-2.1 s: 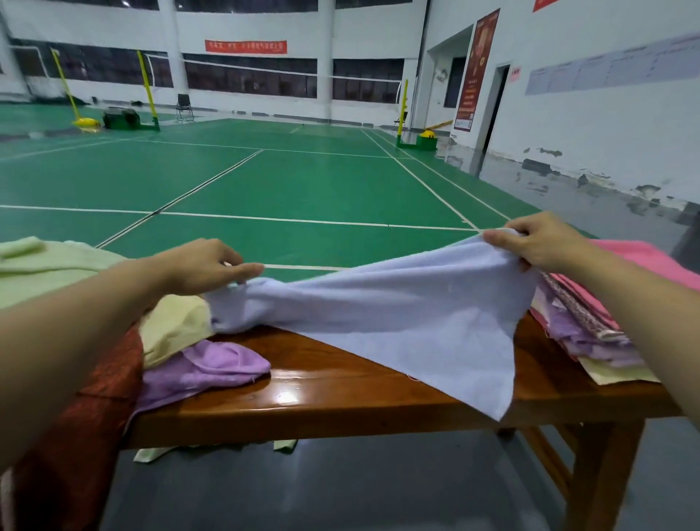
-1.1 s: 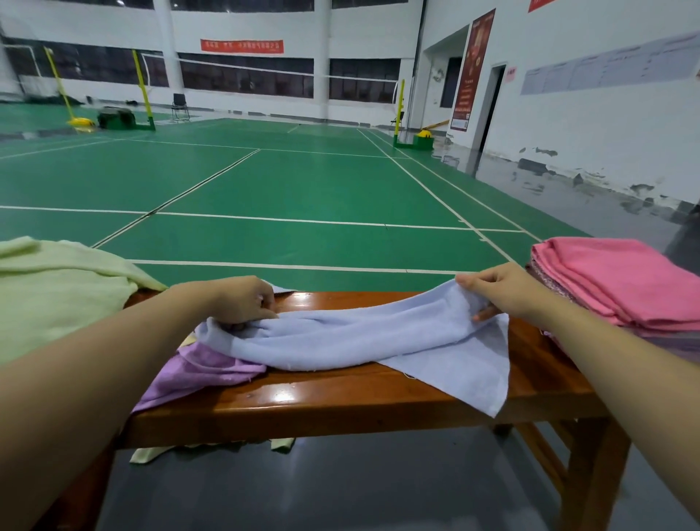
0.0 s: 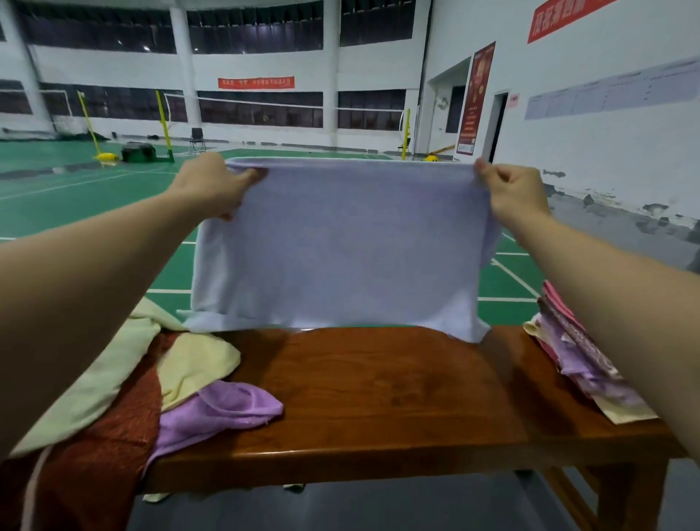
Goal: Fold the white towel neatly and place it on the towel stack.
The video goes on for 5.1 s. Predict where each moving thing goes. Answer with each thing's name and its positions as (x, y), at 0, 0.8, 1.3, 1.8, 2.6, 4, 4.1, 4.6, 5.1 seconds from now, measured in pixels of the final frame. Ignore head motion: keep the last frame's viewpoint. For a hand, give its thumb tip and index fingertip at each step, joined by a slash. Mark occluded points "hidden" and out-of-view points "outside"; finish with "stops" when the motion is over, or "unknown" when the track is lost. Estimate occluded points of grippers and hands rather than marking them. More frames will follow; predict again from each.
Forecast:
white towel: (345, 243) (361, 375) (359, 404) (317, 389) (290, 393) (392, 416) (363, 413) (310, 407) (317, 421)
left hand: (267, 171)/(240, 197) (220, 425)/(169, 383) (219, 443)/(167, 416) (507, 389)/(498, 386) (466, 387)/(450, 387) (383, 356)/(366, 363) (335, 362)/(324, 369) (245, 398)/(271, 392) (236, 388)/(275, 388)
right hand: (480, 154)/(480, 192) (494, 418)/(547, 417) (510, 411)/(561, 454) (497, 332)/(499, 336) (473, 317)/(472, 321) (341, 266)/(348, 271) (300, 274)/(309, 274) (242, 280)/(244, 297) (247, 303)/(238, 329)

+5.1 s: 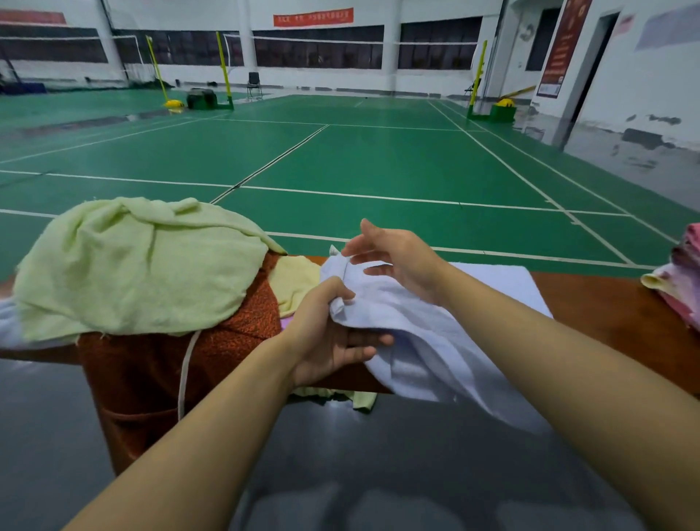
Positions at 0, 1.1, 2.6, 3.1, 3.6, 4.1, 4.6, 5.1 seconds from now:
white towel: (437, 339) (433, 328) (418, 329) (422, 322) (444, 257) (455, 284) (458, 320) (476, 315)
left hand: (360, 300)/(393, 306) (340, 271)/(342, 289) (338, 270)/(303, 281) (329, 225)/(315, 222) (324, 169)/(320, 156) (348, 229)/(342, 186) (434, 281)/(423, 268) (467, 305)/(449, 290)
right hand: (363, 224)/(349, 252) (410, 254)/(394, 258) (519, 308)/(558, 322) (542, 260)/(547, 257) (607, 211)/(614, 197) (566, 262)/(582, 224) (550, 304)/(573, 308) (567, 292)/(562, 286)

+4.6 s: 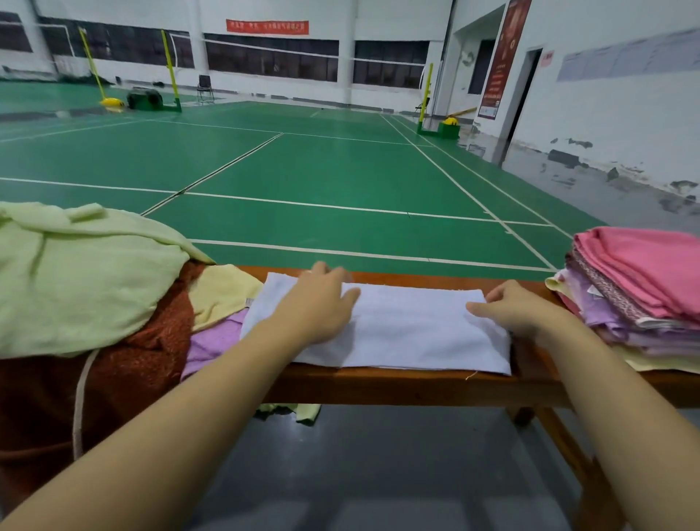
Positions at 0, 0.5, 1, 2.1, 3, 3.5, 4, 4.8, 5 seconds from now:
white towel: (383, 325) (400, 319) (416, 320) (362, 324) (379, 314) (368, 312) (377, 296) (625, 225) outside
left hand: (356, 288)/(349, 276) (389, 310)/(376, 296) (411, 311)/(398, 290) (297, 266)/(292, 278) (341, 271)/(325, 287) (334, 286)/(300, 297) (351, 258)/(341, 280) (577, 233)/(554, 206) (676, 238)/(635, 215)
right hand: (464, 306)/(484, 309) (476, 295)/(474, 290) (498, 311)/(521, 330) (335, 267)/(344, 286) (415, 288)/(440, 308) (394, 289)/(426, 311) (415, 267)/(414, 276) (637, 218)/(634, 199) outside

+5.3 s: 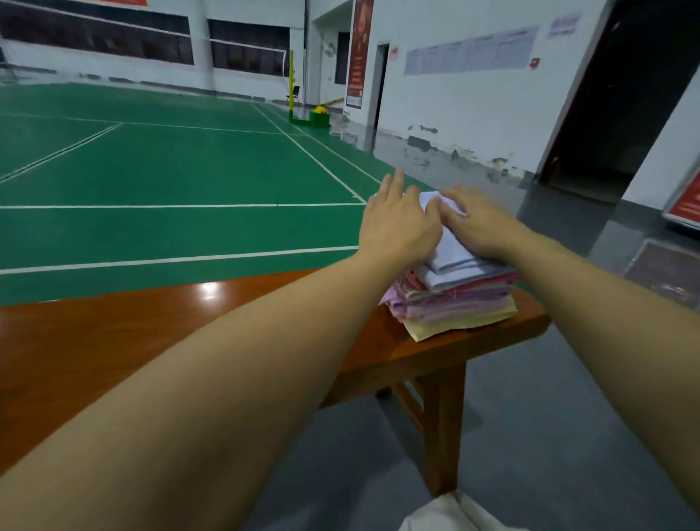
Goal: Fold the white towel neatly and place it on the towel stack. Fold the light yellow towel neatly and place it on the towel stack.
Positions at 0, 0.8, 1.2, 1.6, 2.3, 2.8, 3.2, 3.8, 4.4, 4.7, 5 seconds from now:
white towel: (454, 250) (348, 233) stops
left hand: (432, 199)/(410, 186) (359, 201)/(347, 193) (123, 278)/(117, 265) outside outside outside outside outside outside outside outside
right hand: (431, 202)/(439, 194) (412, 188)/(413, 180) (160, 260)/(169, 259) (2, 358)/(34, 336) outside outside outside outside (85, 284)/(124, 285) (231, 231)/(267, 238) (246, 248)/(285, 263)

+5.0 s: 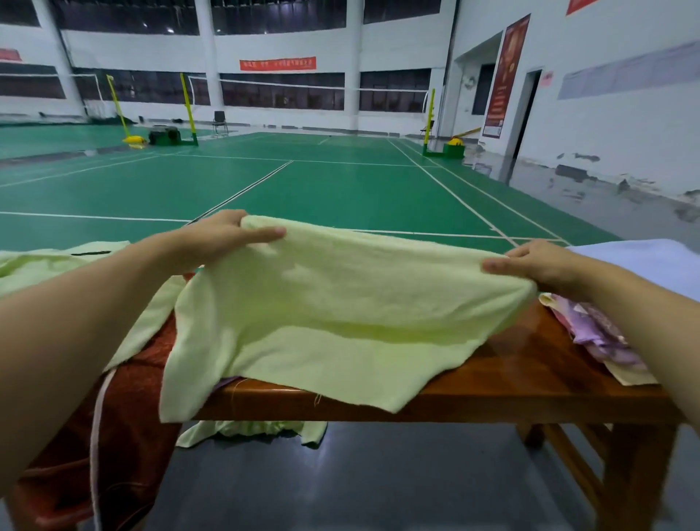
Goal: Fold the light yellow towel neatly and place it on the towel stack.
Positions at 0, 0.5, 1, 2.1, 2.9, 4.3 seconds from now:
light yellow-green towel: (339, 312) (338, 299) (356, 179) (373, 334) (370, 364) (303, 347)
left hand: (289, 231)/(270, 242) (221, 195)/(217, 216) (224, 101)/(220, 133) (224, 356)/(171, 357) (418, 341)/(403, 348) (460, 292)/(477, 312)
right hand: (477, 269)/(493, 285) (489, 243)/(490, 267) (539, 110)/(545, 142) (534, 341)/(576, 396) (528, 303)/(533, 319) (482, 252)/(481, 245)

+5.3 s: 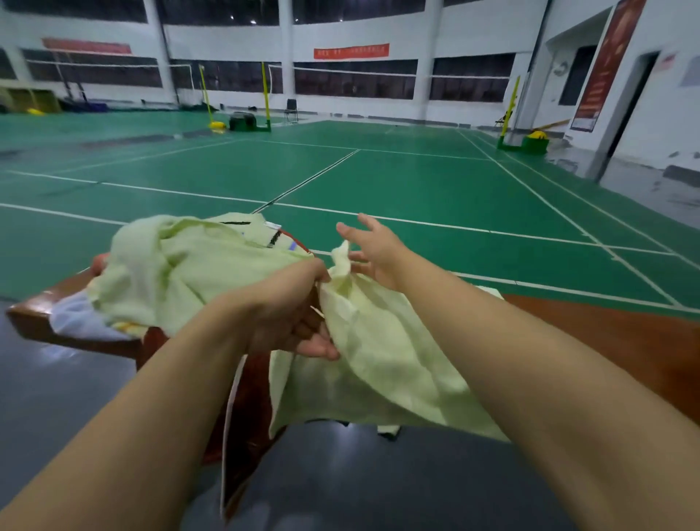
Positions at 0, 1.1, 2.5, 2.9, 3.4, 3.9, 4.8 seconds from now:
light yellow-green towel: (377, 361) (412, 351) (521, 276) (507, 347) (514, 346) (586, 345) (508, 340)
left hand: (331, 286)/(348, 324) (339, 285)/(321, 291) (413, 186)/(435, 185) (427, 287)/(434, 274) (522, 333)/(499, 322) (582, 339)/(565, 315) (472, 288)/(428, 306)
right hand: (334, 229)/(357, 219) (498, 327)/(536, 339) (646, 238)/(680, 193) (597, 334)/(608, 310) (613, 338)/(602, 324) (699, 300)/(691, 280) (555, 302)/(570, 314)

